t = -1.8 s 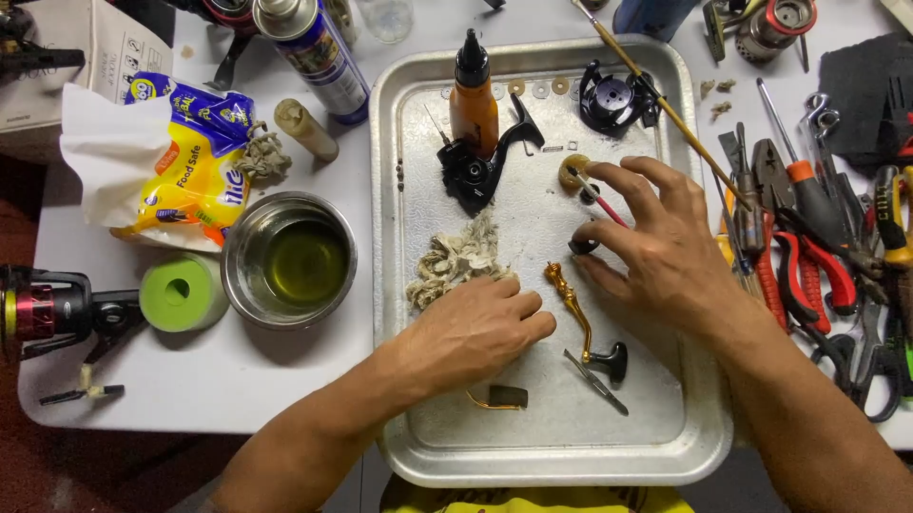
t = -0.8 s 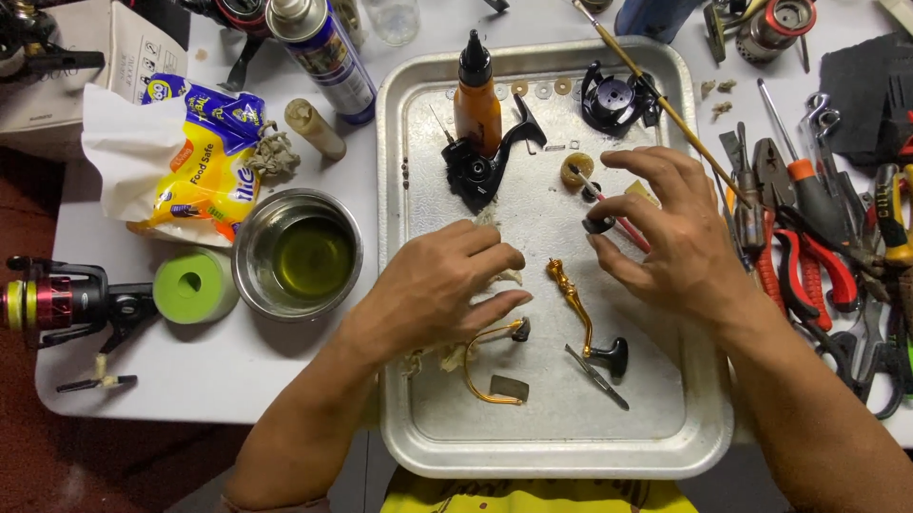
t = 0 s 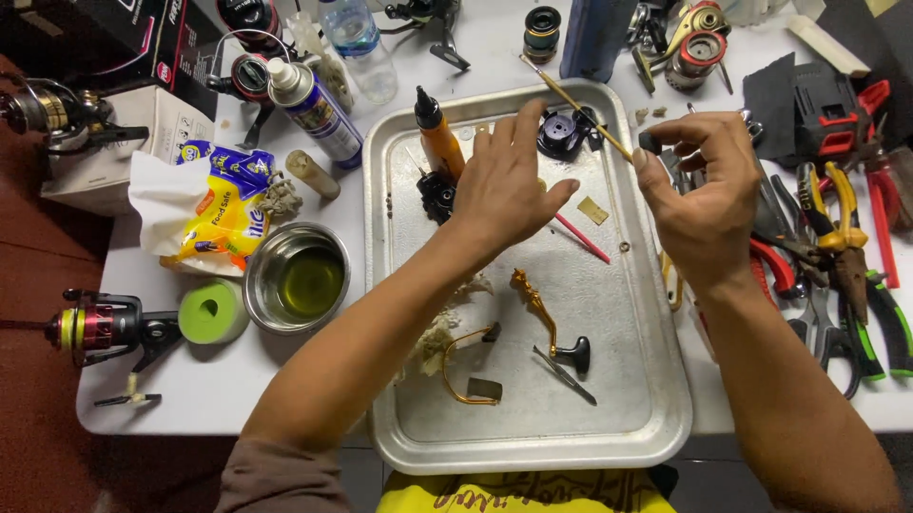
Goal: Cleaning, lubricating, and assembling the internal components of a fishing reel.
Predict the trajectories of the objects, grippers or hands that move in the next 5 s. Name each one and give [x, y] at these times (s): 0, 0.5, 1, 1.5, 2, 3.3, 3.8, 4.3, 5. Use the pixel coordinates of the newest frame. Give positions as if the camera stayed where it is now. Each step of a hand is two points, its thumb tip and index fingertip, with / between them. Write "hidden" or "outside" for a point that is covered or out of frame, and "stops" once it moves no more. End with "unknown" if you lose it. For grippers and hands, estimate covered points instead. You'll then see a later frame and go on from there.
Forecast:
black reel rotor: [561, 133] [570, 127] [562, 219] [516, 235] [453, 205] [468, 212] [471, 215] [488, 224] [461, 230]
small black bail arm lever: [649, 143] [656, 136] [631, 182] [574, 228] [547, 246] [543, 260] stops
pink-handled small brush: [578, 234] [578, 234] [578, 234] [578, 234] [578, 234] [566, 222] [573, 222] [627, 209] [572, 145]
left hand: [572, 184]/[541, 104] [581, 147]/[548, 56] [545, 256]/[515, 149] [477, 219]/[522, 203] [420, 190]/[461, 169] [483, 234]/[470, 186] [450, 207]/[479, 190] [478, 224]/[492, 188] [478, 253]/[468, 204]
right hand: [643, 152]/[655, 138] [646, 149]/[660, 132] [642, 194]/[630, 169] [582, 242]/[575, 221] [543, 267]/[548, 242] [560, 220]/[575, 233] [575, 229]/[573, 210] [602, 216]/[592, 192] [543, 147]/[542, 142]

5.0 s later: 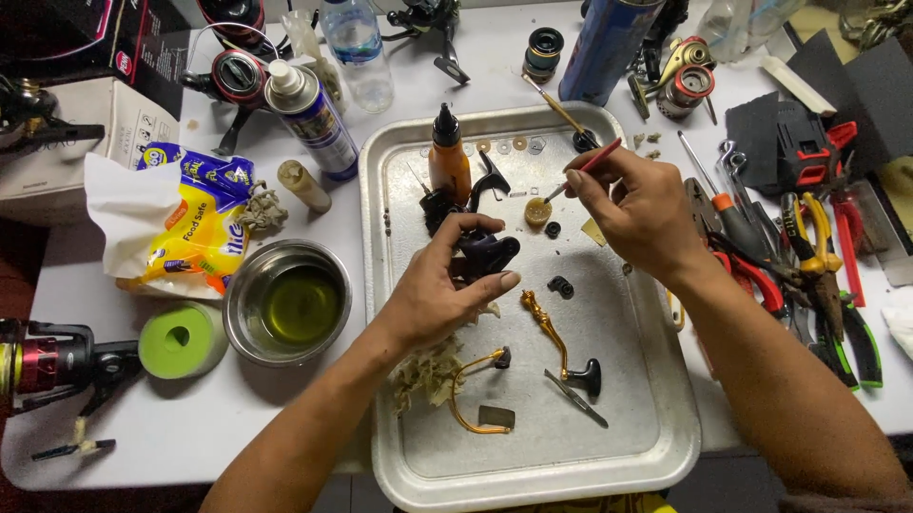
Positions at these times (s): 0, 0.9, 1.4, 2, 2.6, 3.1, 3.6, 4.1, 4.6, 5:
black reel rotor: [484, 255] [493, 272] [504, 281] [500, 280] [494, 289] [491, 282] [500, 282] [500, 281] [506, 290] [505, 290]
pink-handled small brush: [585, 170] [583, 178] [614, 195] [592, 212] [574, 240] [555, 275] [573, 251] [567, 262] [575, 241] [588, 250]
left hand: [511, 282]/[494, 229] [515, 293]/[495, 264] [520, 303]/[511, 259] [522, 299]/[511, 256] [523, 308]/[500, 261] [513, 292]/[495, 257] [520, 297]/[509, 252] [520, 294]/[506, 254] [519, 304]/[515, 260] [519, 308]/[513, 259]
right hand: [572, 174]/[569, 168] [563, 191]/[563, 189] [611, 207]/[607, 206] [578, 232]/[576, 238] [565, 264]/[561, 261] [547, 289]/[545, 287] [560, 266]/[558, 267] [548, 278]/[553, 278] [557, 265]/[553, 266] [574, 271]/[569, 268]

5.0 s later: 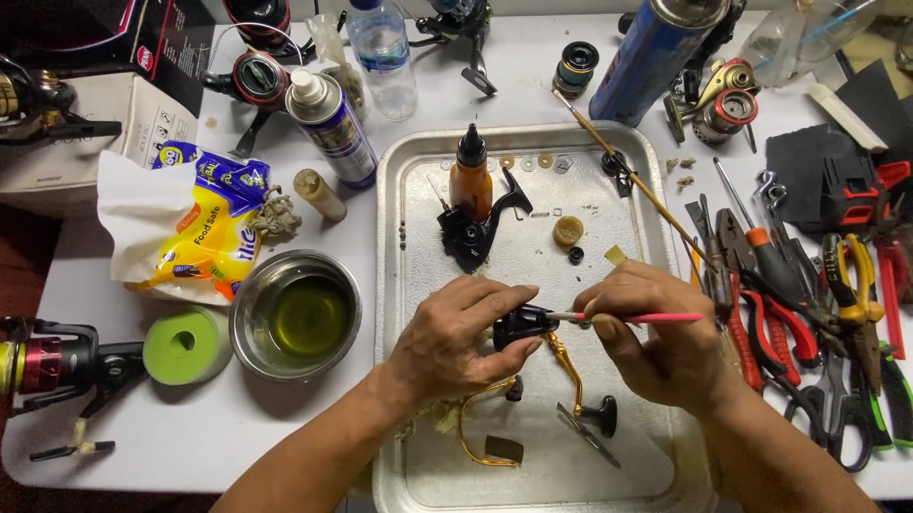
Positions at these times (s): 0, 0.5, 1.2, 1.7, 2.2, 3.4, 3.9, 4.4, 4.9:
black reel rotor: [522, 325] [525, 327] [523, 328] [526, 328] [529, 333] [504, 293] [508, 298] [511, 301] [516, 306]
pink-handled small brush: hidden hidden hidden hidden hidden [656, 237] [625, 244] [615, 264] [616, 264]
left hand: [536, 346]/[532, 292] [540, 342]/[539, 295] [539, 344]/[539, 297] [543, 344]/[540, 296] [545, 347]/[545, 299] [513, 313]/[510, 269] [519, 318]/[512, 272] [528, 321]/[522, 274] [531, 326]/[526, 280]
right hand: [602, 319]/[595, 314] [596, 313]/[590, 315] [589, 323]/[575, 323] [591, 321]/[585, 326] [599, 310]/[583, 321] [641, 260]/[614, 190] [612, 261]/[625, 230] [608, 272]/[608, 253] [606, 275]/[607, 247]

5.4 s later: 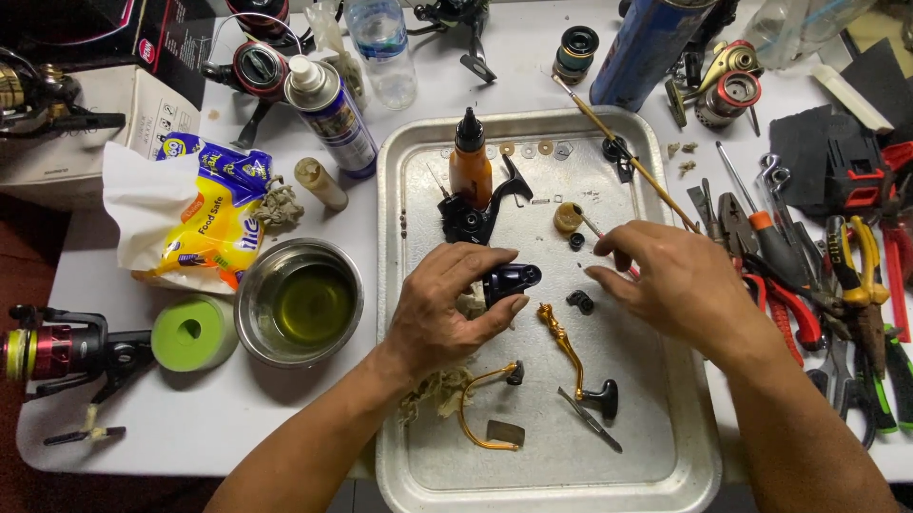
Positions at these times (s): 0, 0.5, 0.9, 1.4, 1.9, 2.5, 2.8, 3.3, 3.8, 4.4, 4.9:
black reel rotor: [509, 282] [515, 293] [518, 300] [516, 295] [516, 299] [515, 299] [517, 299] [517, 299] [513, 316] [510, 319] [511, 311]
small black bail arm lever: [581, 301] [576, 297] [559, 301] [560, 300] [558, 286] [559, 291] [565, 289] [573, 278] [538, 294] [530, 300] [529, 303]
left hand: [520, 302]/[513, 254] [532, 310]/[526, 265] [531, 316]/[528, 270] [530, 312]/[527, 268] [531, 315]/[528, 269] [532, 317]/[528, 272] [534, 316]/[531, 272] [534, 317]/[531, 272] [529, 318]/[536, 292] [527, 326]/[533, 294] [532, 332]/[530, 290]
right hand: [589, 278]/[599, 252] [573, 309]/[574, 295] [588, 289]/[592, 280] [575, 305]/[564, 290] [567, 310]/[572, 293] [550, 305]/[556, 284] [558, 297]/[563, 282] [574, 269]/[569, 255] [565, 292]/[559, 279] [562, 305]/[553, 296] [560, 308]/[553, 305]

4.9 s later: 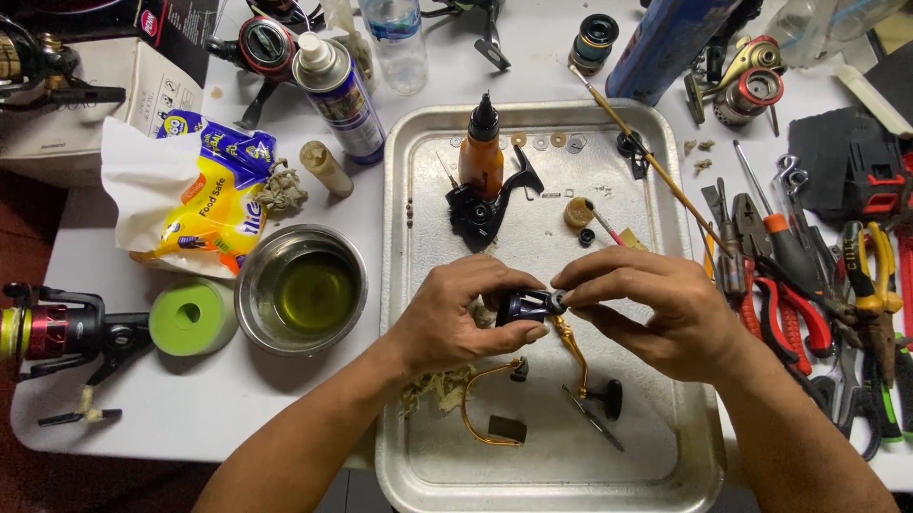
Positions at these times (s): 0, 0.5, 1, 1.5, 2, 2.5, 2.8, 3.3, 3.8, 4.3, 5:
black reel rotor: [522, 308] [518, 307] [521, 305] [521, 307] [526, 334] [504, 311] [498, 311] [507, 315] [513, 331] [515, 342] [512, 345]
small black bail arm lever: [548, 302] [539, 300] [549, 296] [541, 297] [554, 339] [540, 318] [532, 291] [539, 298] [538, 295] [541, 302] [547, 308]
left hand: [544, 330]/[543, 287] [540, 330]/[534, 280] [547, 323]/[530, 277] [547, 324]/[534, 273] [537, 354]/[531, 311] [534, 317]/[528, 296] [513, 265]/[515, 273] [534, 300]/[516, 280] [523, 287]/[518, 276] [508, 280]/[518, 279] [507, 274]/[521, 284]
right hand: [575, 307]/[568, 304] [580, 314]/[549, 300] [566, 317]/[553, 287] [572, 312]/[552, 292] [574, 348]/[562, 335] [551, 324]/[555, 325] [543, 322]/[537, 292] [544, 308]/[537, 296] [546, 301]/[539, 292] [544, 311]/[538, 299] [551, 323]/[546, 303]

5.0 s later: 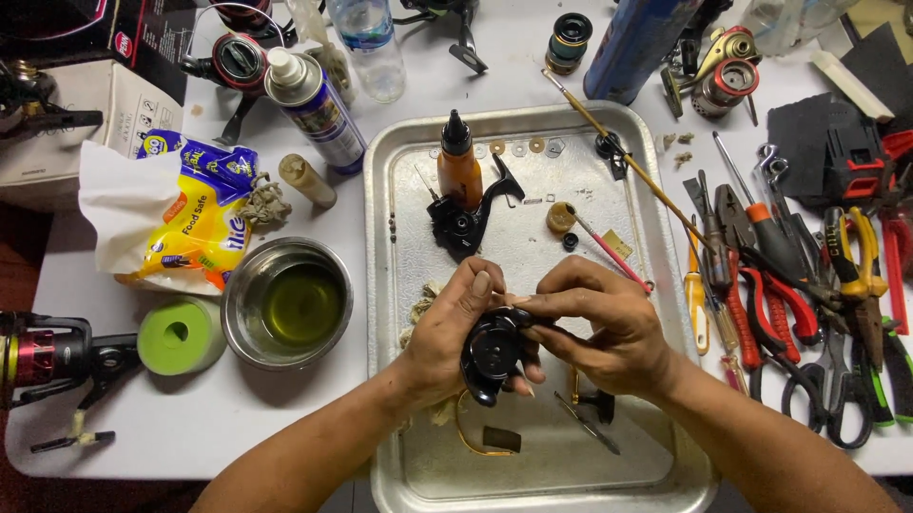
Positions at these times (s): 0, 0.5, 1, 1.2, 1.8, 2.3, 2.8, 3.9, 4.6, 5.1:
black reel rotor: [494, 351] [499, 346] [499, 342] [500, 330] [488, 322] [498, 329] [500, 325] [499, 332] [506, 348] [493, 326]
left hand: [485, 279]/[500, 289] [495, 296]/[498, 289] [500, 291]/[495, 285] [516, 305]/[495, 283] [525, 327]/[533, 313] [520, 333]/[538, 319] [509, 309]/[520, 292] [510, 332]/[519, 293] [514, 340]/[530, 306] [520, 333]/[518, 288]
right hand: [529, 327]/[523, 307] [520, 316]/[515, 309] [519, 305]/[512, 292] [529, 303]/[518, 288] [547, 322]/[539, 294] [543, 302]/[526, 290] [534, 311]/[534, 289] [533, 307]/[535, 294] [535, 297]/[524, 292] [531, 307]/[540, 296]

